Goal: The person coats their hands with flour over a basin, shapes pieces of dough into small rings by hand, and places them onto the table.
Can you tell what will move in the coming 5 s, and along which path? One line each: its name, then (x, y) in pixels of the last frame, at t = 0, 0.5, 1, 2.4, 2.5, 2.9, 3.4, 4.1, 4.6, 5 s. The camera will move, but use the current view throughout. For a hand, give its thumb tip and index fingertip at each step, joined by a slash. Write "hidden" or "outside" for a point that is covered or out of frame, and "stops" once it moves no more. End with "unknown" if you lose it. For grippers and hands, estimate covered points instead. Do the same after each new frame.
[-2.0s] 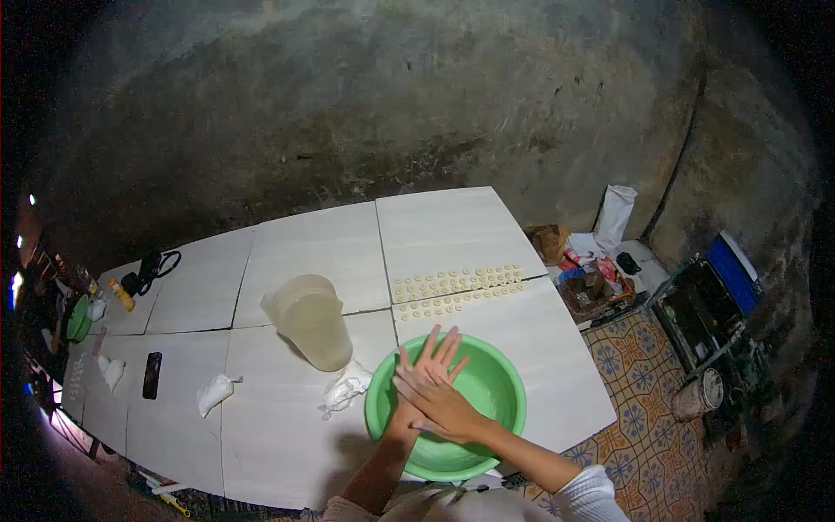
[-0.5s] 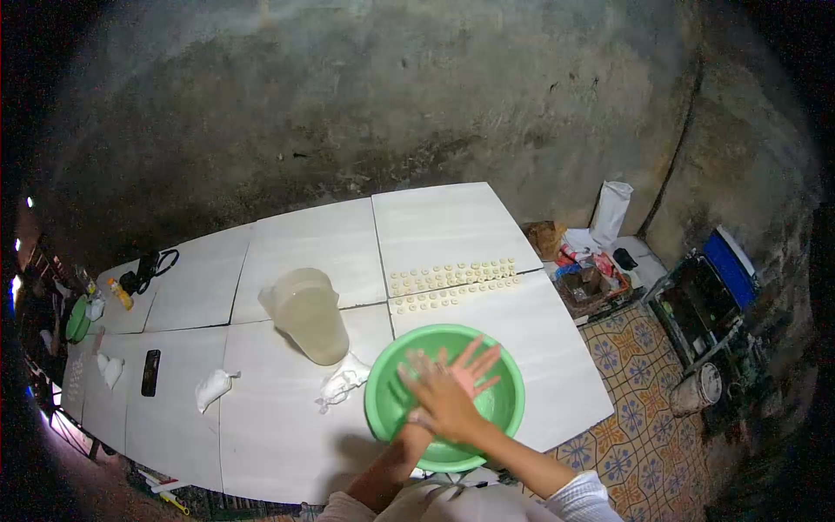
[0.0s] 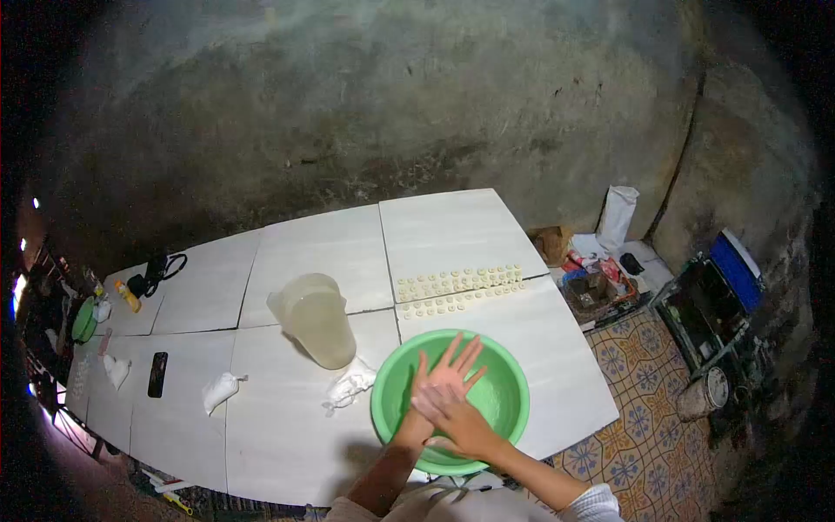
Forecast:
left hand: (422, 345)/(466, 334) (432, 348)/(473, 340) (440, 350)/(486, 346) (436, 350)/(462, 340) (442, 346)/(473, 337) (435, 348)/(478, 342) (419, 347)/(469, 336) (435, 348)/(485, 344) (426, 344)/(469, 333) (424, 347)/(459, 333)
right hand: (426, 437)/(420, 391) (441, 398)/(450, 353) (421, 407)/(425, 360) (464, 361)/(471, 325) (437, 365)/(441, 330) (419, 382)/(416, 341) (409, 425)/(393, 385) (408, 413)/(400, 370) (424, 428)/(409, 387) (431, 420)/(421, 380)

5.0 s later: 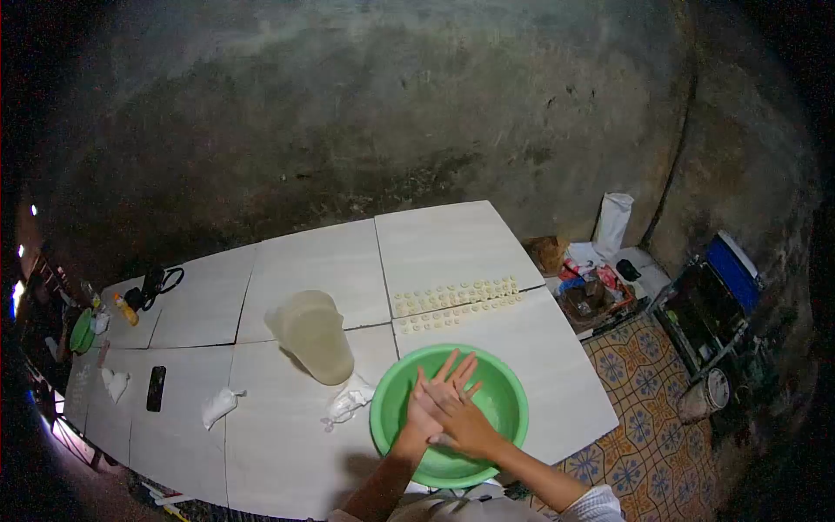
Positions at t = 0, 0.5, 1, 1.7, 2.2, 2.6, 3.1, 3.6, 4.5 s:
left hand: (422, 363)/(456, 348) (440, 368)/(476, 360) (432, 362)/(472, 352) (436, 371)/(484, 361) (424, 366)/(457, 354) (428, 364)/(450, 356) (425, 360)/(458, 356) (418, 360)/(456, 351) (397, 357)/(451, 344)
right hand: (430, 434)/(419, 395) (438, 410)/(442, 364) (417, 440)/(415, 393) (425, 422)/(433, 375) (430, 445)/(426, 395) (468, 411)/(466, 376) (450, 412)/(446, 392) (443, 418)/(441, 399) (445, 413)/(435, 395)

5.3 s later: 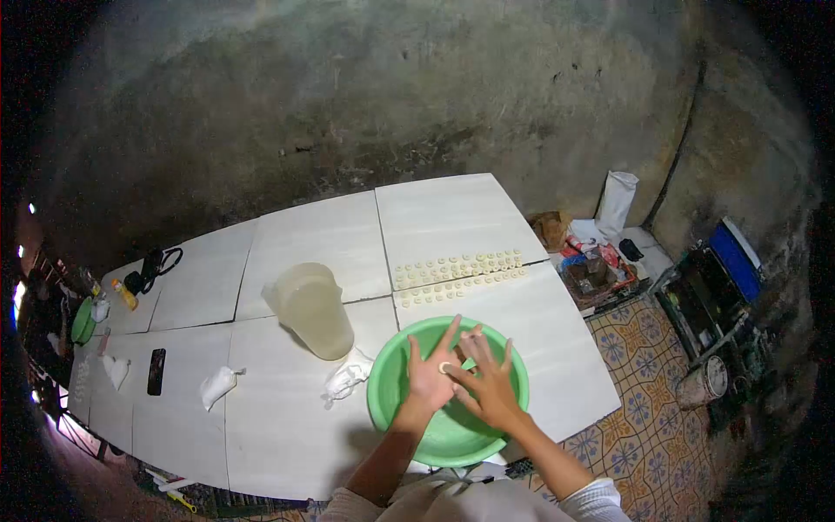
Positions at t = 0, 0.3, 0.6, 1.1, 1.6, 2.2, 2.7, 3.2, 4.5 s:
small dough ring: (445, 368) (444, 371) (445, 376) (467, 370) stops
left hand: (404, 329)/(461, 316) (398, 331)/(456, 316) (397, 334)/(453, 320) (461, 371)/(466, 362) (455, 373)/(457, 365) (455, 374)/(457, 367) (452, 365)/(460, 365) stops
right hand: (457, 385)/(445, 368) (454, 391)/(442, 372) (453, 391)/(446, 376) (478, 365)/(465, 366) (479, 363)/(473, 363) (469, 370)/(468, 361) stops

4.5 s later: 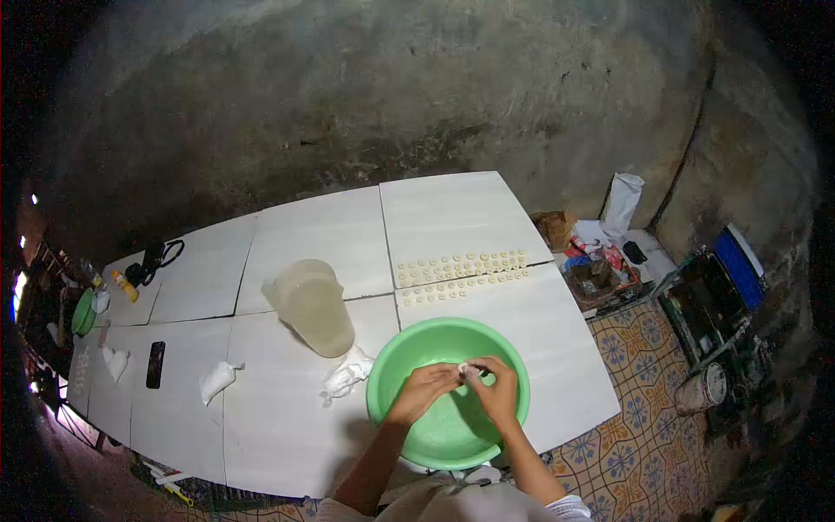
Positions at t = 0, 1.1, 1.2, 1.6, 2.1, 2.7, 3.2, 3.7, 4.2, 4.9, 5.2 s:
small dough ring: (463, 368) (460, 369) (460, 368) (460, 369) (463, 371) (463, 369) (464, 371) (463, 371) (481, 348) (473, 290) (473, 292)
left hand: (452, 371)/(460, 367) (450, 366)/(459, 367) (451, 366)/(460, 366) (450, 367)/(461, 365) (450, 368)/(460, 366) (451, 369)/(461, 367) (453, 369)/(461, 367) (453, 370)/(458, 365) (456, 373)/(456, 365) (441, 383)/(438, 374) (442, 383)/(440, 371)
right hand: (468, 369)/(469, 360) (466, 372)/(467, 362) (467, 371)/(466, 363) (466, 373)/(467, 365) (466, 372)/(472, 367) (469, 372)/(471, 358) (473, 368)/(473, 356) (471, 372)/(471, 360) (485, 349)/(486, 337) (471, 287)/(475, 281) (473, 288)/(475, 282)

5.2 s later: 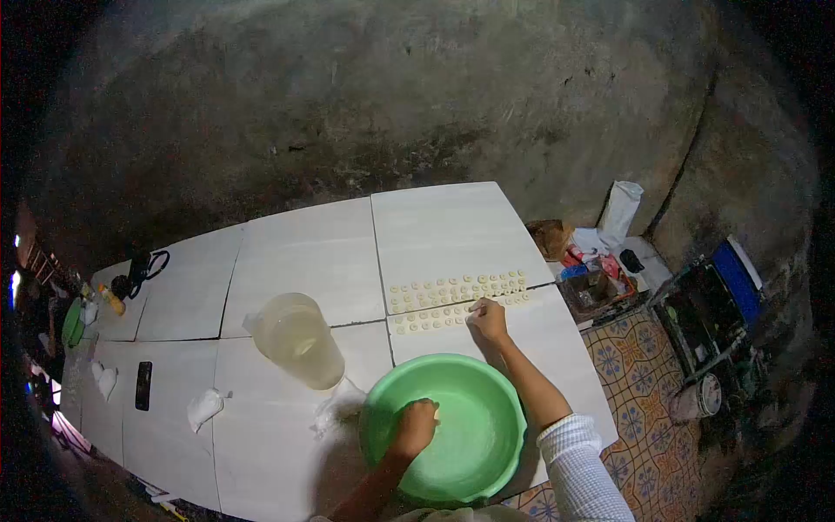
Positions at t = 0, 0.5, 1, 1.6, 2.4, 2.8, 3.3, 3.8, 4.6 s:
elongated dough lump: (436, 419) (436, 402) (433, 411) (440, 400) (442, 401) (442, 394) (448, 396) (442, 398) (439, 417)
left hand: (437, 417)/(435, 405) (434, 417)/(432, 408) (427, 415)/(419, 409) (426, 383)/(426, 384) (441, 393)/(441, 389) (436, 386)/(442, 378) (444, 396)/(450, 396) (442, 391)/(444, 386) (444, 395)/(452, 403)
right hand: (470, 314)/(472, 307) (486, 302)/(485, 299) (442, 413)/(432, 399) (443, 395)/(447, 392) (443, 393)/(444, 389) (453, 388)/(452, 388) (455, 387)/(450, 386) (451, 389)/(445, 379) (464, 378)/(464, 372)

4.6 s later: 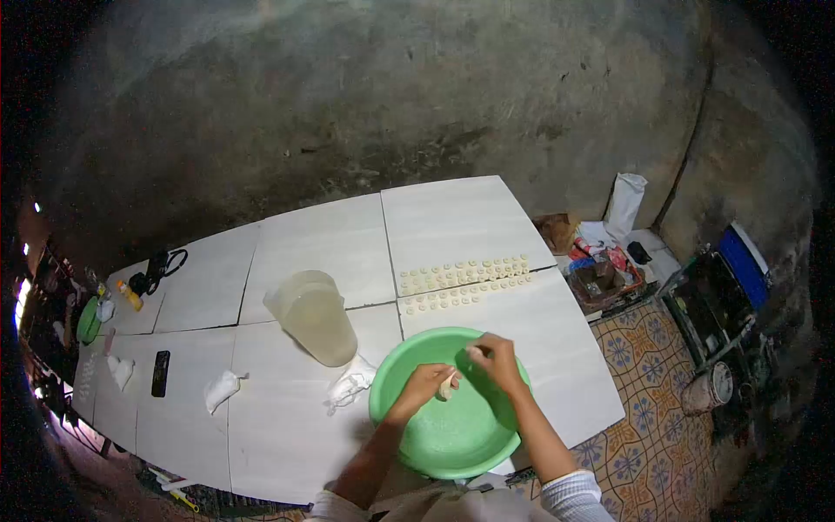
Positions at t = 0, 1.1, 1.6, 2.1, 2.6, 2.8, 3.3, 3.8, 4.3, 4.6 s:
elongated dough lump: (446, 386) (448, 370) (446, 384) (445, 378) (451, 368) (445, 379) (445, 380) (450, 398) (461, 399) (461, 399)
left hand: (451, 365)/(458, 373) (450, 368)/(440, 355) (452, 368)/(446, 366) (450, 366)/(448, 361) (451, 363)/(450, 362) (452, 368)/(450, 365) (449, 375)/(452, 366) (451, 367)/(455, 364) stops
right hand: (468, 347)/(469, 342) (455, 365)/(453, 358) (461, 362)/(460, 356) (462, 360)/(453, 355) (463, 360)/(460, 354) (470, 346)/(466, 343) (470, 343)/(469, 339) (466, 350)/(464, 346) (461, 353)/(452, 346) (460, 360)/(457, 352)

